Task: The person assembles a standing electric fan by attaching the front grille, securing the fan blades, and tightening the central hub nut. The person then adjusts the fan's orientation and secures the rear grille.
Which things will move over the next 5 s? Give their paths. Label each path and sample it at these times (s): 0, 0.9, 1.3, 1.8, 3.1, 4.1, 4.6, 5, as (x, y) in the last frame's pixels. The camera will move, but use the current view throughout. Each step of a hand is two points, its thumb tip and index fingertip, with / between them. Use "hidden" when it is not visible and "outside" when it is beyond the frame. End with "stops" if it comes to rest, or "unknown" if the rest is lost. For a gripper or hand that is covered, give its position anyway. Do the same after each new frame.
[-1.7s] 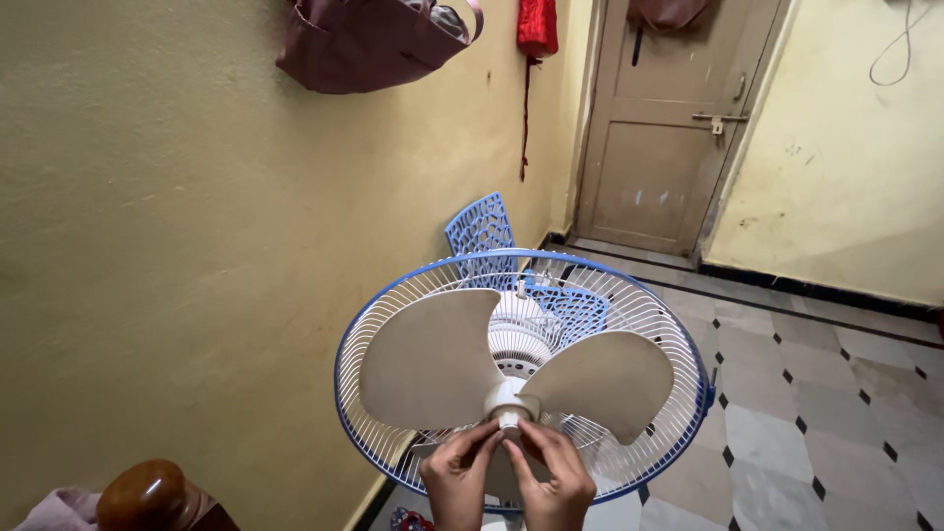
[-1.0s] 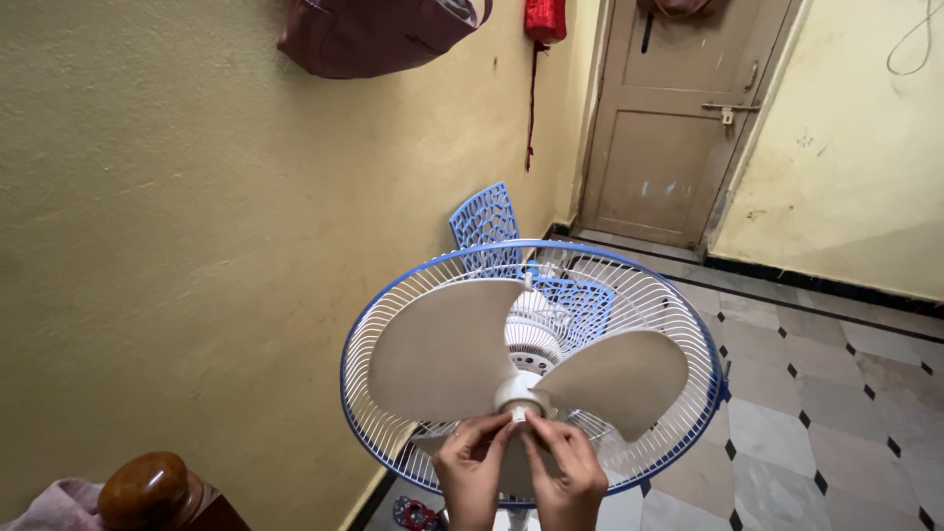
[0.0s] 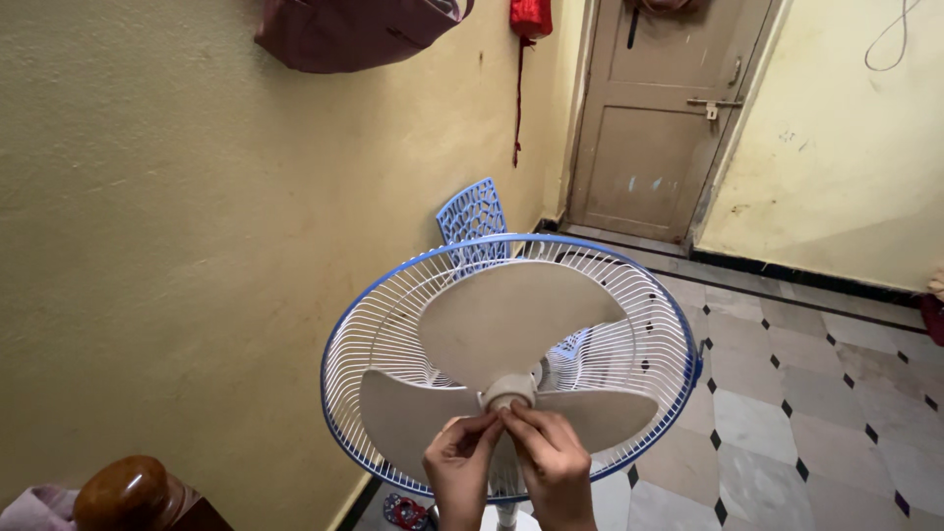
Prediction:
left hand: (496, 425)/(495, 415) (498, 428)/(494, 409) (500, 432)/(496, 429) (505, 407)/(503, 390) (495, 437)/(491, 426) (500, 424)/(496, 400) (496, 419)/(490, 409) (493, 420)/(487, 411)
right hand: (514, 436)/(509, 409) (513, 436)/(517, 405) (513, 441)/(525, 423) (514, 419)/(520, 397) (531, 437)/(526, 422) (514, 419)/(520, 401) stops

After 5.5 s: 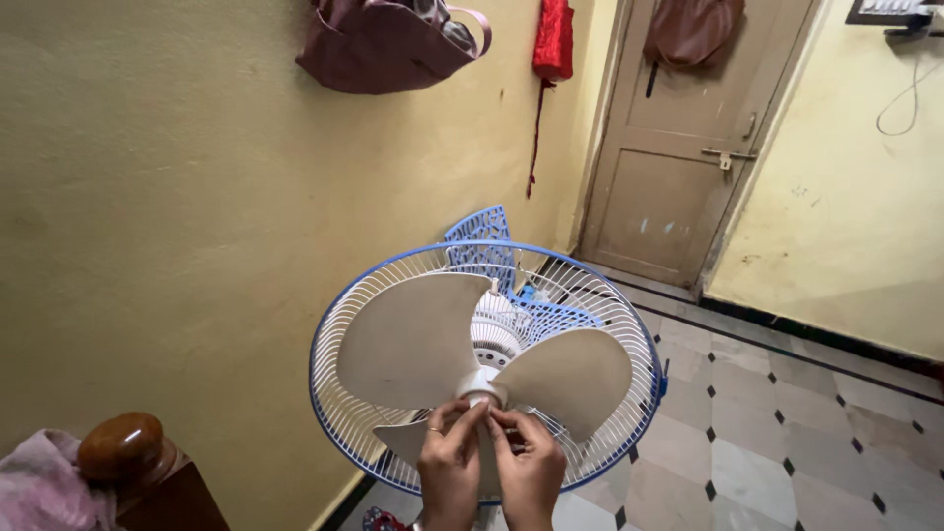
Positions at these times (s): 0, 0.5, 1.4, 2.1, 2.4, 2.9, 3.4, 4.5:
left hand: (476, 426)/(478, 399) (481, 418)/(477, 400) (474, 413)/(469, 405) (468, 386)/(432, 360) (461, 377)/(397, 361) (449, 366)/(444, 377) (451, 371)/(441, 379) (441, 378)/(431, 368)
right hand: (492, 421)/(496, 412) (493, 419)/(501, 385) (479, 414)/(519, 385) (496, 420)/(516, 394) (497, 393)/(520, 406) (508, 390)/(520, 390) (609, 442)/(618, 430) (558, 300)/(540, 314)

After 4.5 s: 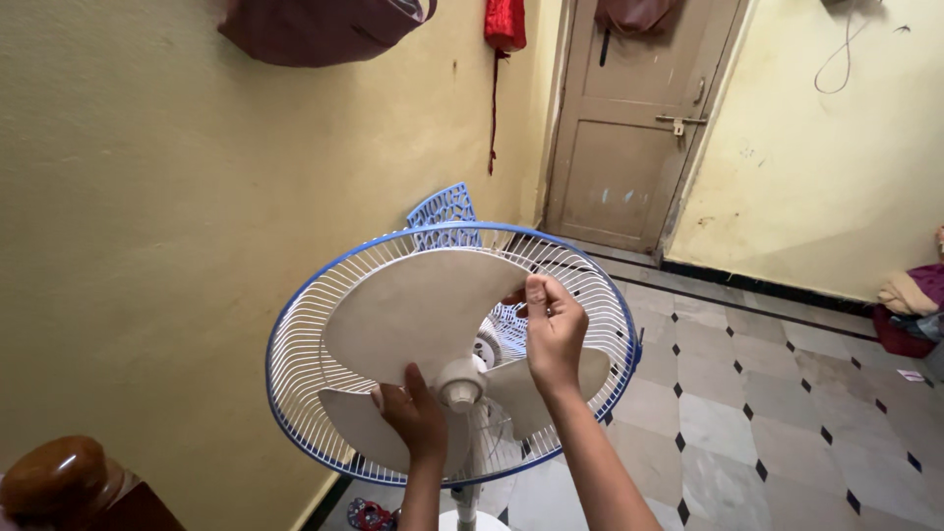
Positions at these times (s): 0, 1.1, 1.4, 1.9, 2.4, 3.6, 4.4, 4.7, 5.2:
white three-blade fan propeller: (462, 369) (444, 368) (443, 359) (453, 358) (442, 361) (469, 360) (463, 374) stops
left hand: (413, 368)/(401, 357) (409, 401)/(399, 420) (434, 356)/(419, 340) (442, 328)/(406, 282) (438, 403)/(411, 359) (483, 406)/(459, 381) (461, 417)/(448, 397) (461, 417)/(449, 403) (450, 429)/(452, 405)
right hand: (531, 277)/(513, 293) (448, 358)/(472, 347) (444, 363)/(466, 351) (444, 364)/(468, 346) (446, 361)/(469, 350) (473, 382)/(504, 335) (448, 410)/(490, 381) (453, 406)/(495, 383) (466, 405)/(496, 381)

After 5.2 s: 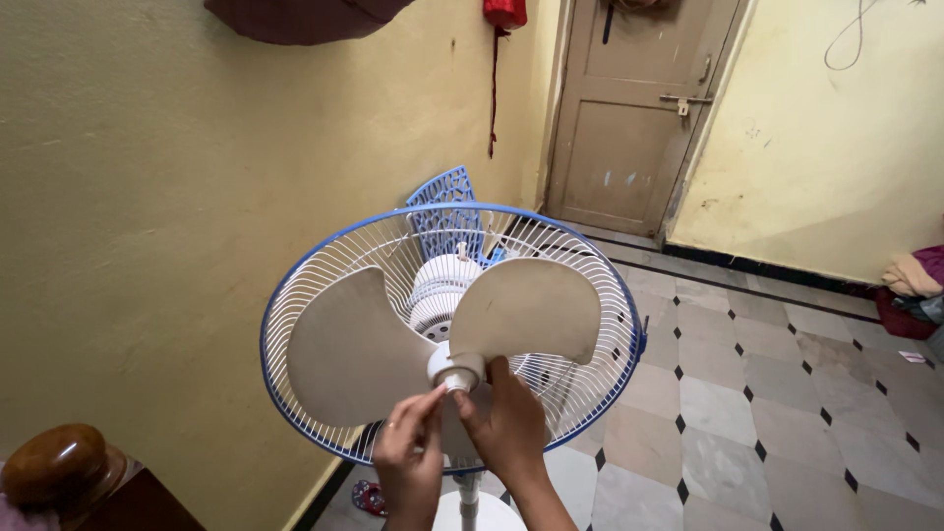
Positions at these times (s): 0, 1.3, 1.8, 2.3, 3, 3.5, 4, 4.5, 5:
left hand: (438, 415)/(439, 391) (452, 430)/(432, 379) (448, 435)/(443, 390) (447, 440)/(449, 383) (413, 447)/(428, 398) (447, 426)/(435, 374) (487, 393)/(469, 353) (489, 386)/(452, 352) (490, 383)/(447, 351)
right hand: (453, 392)/(483, 366) (472, 391)/(488, 376) (469, 393)/(489, 381) (463, 397)/(491, 374) (454, 398)/(488, 354) (457, 397)/(487, 352) (511, 355)/(521, 310) (499, 371)/(535, 305) (565, 375)/(585, 333)

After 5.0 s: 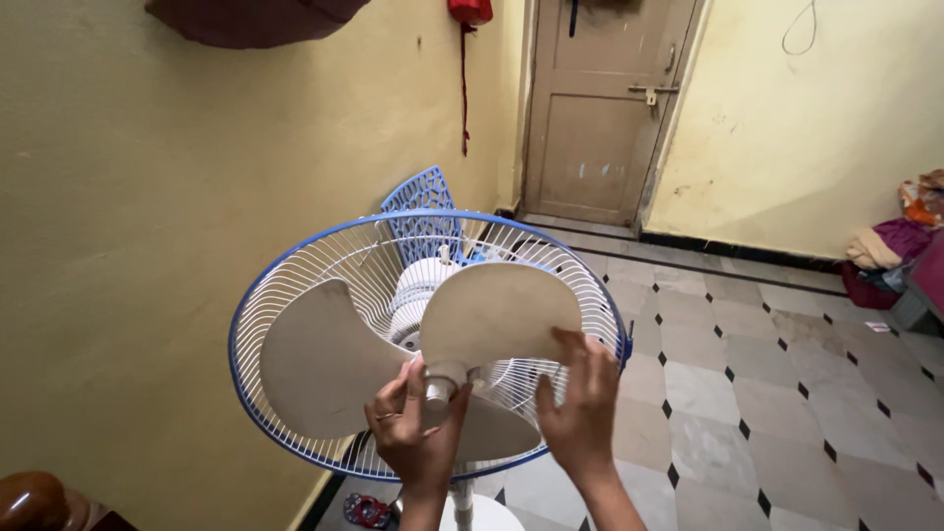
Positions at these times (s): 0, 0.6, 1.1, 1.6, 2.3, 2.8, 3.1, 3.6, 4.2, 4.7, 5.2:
white three-blade fan propeller: (444, 367) (436, 365) (416, 361) (414, 375) (404, 384) (388, 389) (415, 368) (407, 372) (427, 366) (431, 373) (429, 377)
left hand: (467, 389)/(421, 359) (463, 384)/(407, 363) (397, 429)/(394, 408) (426, 276)/(374, 262) (391, 298)/(341, 283) (321, 307)/(319, 301) (295, 360)/(266, 346) (406, 398)/(382, 369) (413, 372)/(404, 393) (412, 382)/(401, 403) (404, 378)/(397, 404)
right hand: (544, 376)/(562, 332) (476, 427)/(489, 377) (408, 384)/(434, 352) (437, 371)/(439, 346) (421, 396)/(427, 351) (410, 400)/(423, 374) (398, 385)/(398, 363) (436, 393)/(424, 366) (413, 379)/(462, 382) (453, 363)/(466, 386) (450, 388)/(460, 390)

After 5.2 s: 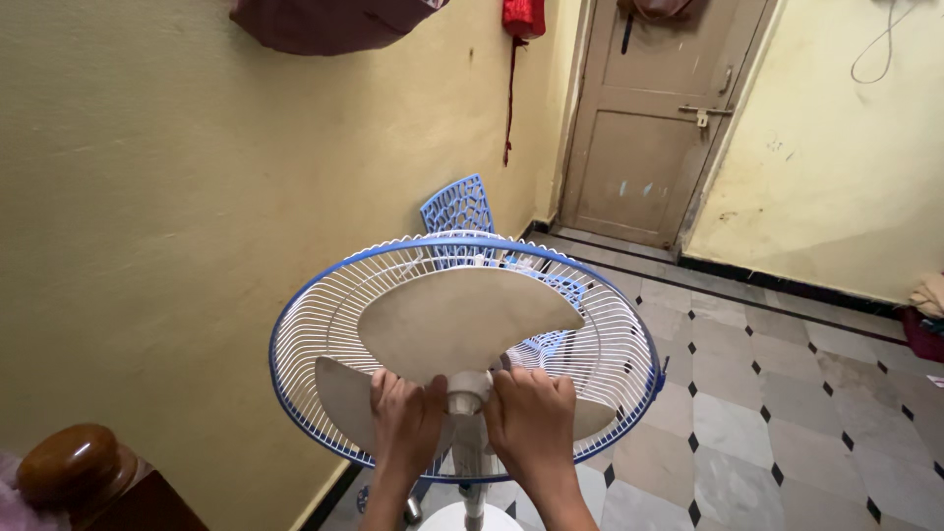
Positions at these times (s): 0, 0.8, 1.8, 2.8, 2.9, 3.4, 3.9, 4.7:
white three-blade fan propeller: (468, 379) (473, 381) (484, 380) (473, 363) (472, 364) (470, 367) (500, 376) (500, 376)
left hand: (443, 378)/(435, 403) (489, 413)/(446, 370) (498, 418)/(462, 356) (478, 390)/(433, 354) (480, 393)/(433, 352) (469, 396)/(415, 359) (483, 408)/(433, 367) (580, 290)/(573, 269)
right hand: (488, 392)/(498, 395) (497, 401)/(510, 401) (523, 417)/(532, 426) (609, 376)/(583, 384) (604, 381)/(593, 385) (701, 347)/(698, 308) (636, 402)/(618, 387) (652, 401)/(645, 394)

